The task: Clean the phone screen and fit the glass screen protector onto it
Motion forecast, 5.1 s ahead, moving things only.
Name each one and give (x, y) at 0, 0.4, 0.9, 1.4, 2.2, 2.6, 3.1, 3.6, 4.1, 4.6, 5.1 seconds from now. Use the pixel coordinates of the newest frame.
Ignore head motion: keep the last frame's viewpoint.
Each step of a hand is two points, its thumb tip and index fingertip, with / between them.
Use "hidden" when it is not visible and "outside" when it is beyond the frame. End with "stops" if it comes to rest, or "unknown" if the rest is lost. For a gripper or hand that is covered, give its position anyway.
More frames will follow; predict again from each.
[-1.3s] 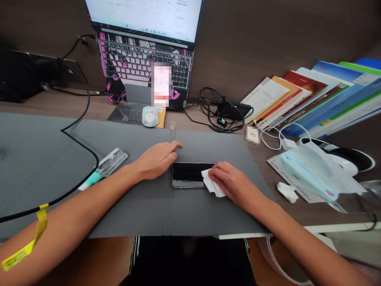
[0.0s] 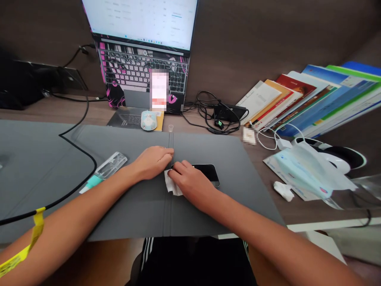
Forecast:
folded white tissue: (174, 182) (184, 189) (205, 184) (193, 173) (186, 171) (215, 170) (214, 181) (200, 188) (174, 188) (201, 184) (180, 181)
right hand: (174, 177)/(173, 180) (186, 182)/(183, 187) (202, 175)/(204, 183) (189, 165)/(192, 171) (183, 163)/(188, 168) (209, 162)/(214, 168) (212, 174)/(213, 180) (198, 179)/(198, 186) (176, 181)/(171, 184) (214, 191)/(193, 188) (189, 185)/(174, 187)

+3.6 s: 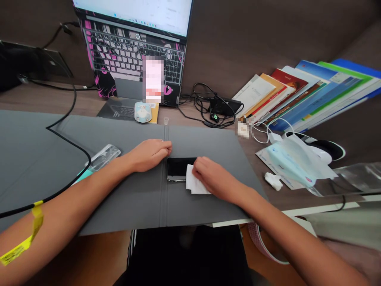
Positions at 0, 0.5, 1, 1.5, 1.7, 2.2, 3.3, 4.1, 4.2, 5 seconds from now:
folded white tissue: (196, 180) (170, 181) (197, 176) (176, 173) (195, 174) (187, 168) (191, 162) (204, 172) (206, 172) (193, 165)
left hand: (167, 150)/(166, 157) (166, 150)/(165, 157) (167, 151)/(166, 158) (167, 153)/(166, 159) (167, 153)/(166, 158) (168, 152)/(169, 156) (182, 169)/(194, 158) (213, 193)/(220, 173) (214, 194)/(219, 172) (205, 191)/(213, 164)
right hand: (194, 171)/(195, 178) (173, 173)/(167, 176) (210, 182)/(190, 180) (186, 177)/(171, 179) (205, 178)/(189, 179) (193, 168)/(183, 167) (198, 148)/(190, 145) (200, 139)/(193, 139) (201, 139)/(194, 140) (211, 186)/(195, 154)

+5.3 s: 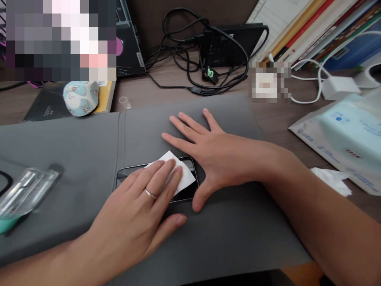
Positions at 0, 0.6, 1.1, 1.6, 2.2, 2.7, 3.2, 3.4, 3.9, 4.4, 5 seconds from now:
folded white tissue: (168, 176) (170, 177) (176, 196) (177, 175) (173, 176) (167, 170) (173, 191) (172, 196) (159, 210) (134, 225) (125, 227)
left hand: (183, 213)/(185, 171) (180, 206)/(179, 169) (184, 216)/(192, 176) (181, 212)/(191, 170) (180, 211)/(190, 169) (173, 205)/(186, 166) (182, 244)/(196, 192) (184, 257)/(200, 199) outside/(176, 203) (193, 266)/(150, 204) (188, 256)/(136, 199)
right hand: (191, 208)/(161, 142) (190, 209)/(163, 133) unknown

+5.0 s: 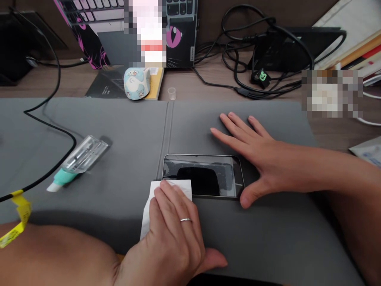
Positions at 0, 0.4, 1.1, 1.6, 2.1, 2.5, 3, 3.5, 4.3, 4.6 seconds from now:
folded white tissue: (167, 211) (165, 209) (162, 200) (164, 186) (170, 177) (190, 172) (203, 174) (207, 173) (209, 168) (211, 175)
left hand: (227, 255)/(179, 187) (224, 250)/(178, 187) (219, 239)/(178, 179) (214, 244)/(179, 168) (215, 254)/(187, 159) outside/(211, 166) (239, 281)/(228, 176) (235, 278)/(233, 178) (229, 239)/(228, 195) (225, 245)/(233, 203)

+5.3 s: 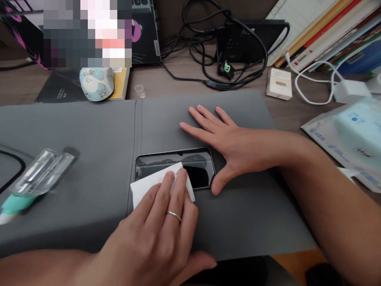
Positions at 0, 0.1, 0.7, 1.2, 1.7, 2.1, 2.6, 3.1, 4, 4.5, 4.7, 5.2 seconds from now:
folded white tissue: (163, 191) (159, 195) (143, 184) (147, 183) (145, 186) (139, 181) (141, 174) (150, 185) (157, 180) (175, 175) (188, 174) (155, 189)
left hand: (215, 260)/(190, 192) (213, 264)/(187, 192) (211, 230)/(171, 169) (208, 220)/(161, 169) (208, 223)/(162, 169) (205, 216)/(156, 160) (204, 209)/(160, 154) (214, 245)/(169, 163) (210, 281)/(181, 169) (213, 281)/(199, 174) (208, 276)/(212, 177) (198, 247)/(183, 180)

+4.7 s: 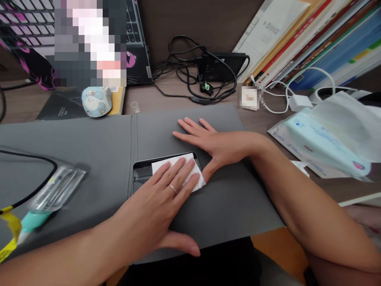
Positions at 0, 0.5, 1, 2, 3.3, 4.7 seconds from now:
folded white tissue: (179, 175) (150, 190) (154, 171) (150, 185) (140, 184) (154, 189)
left hand: (199, 259)/(198, 176) (190, 238)/(174, 180) (194, 230)/(170, 162) (199, 227)/(171, 168) (188, 217)/(150, 163) (191, 234)/(174, 177)

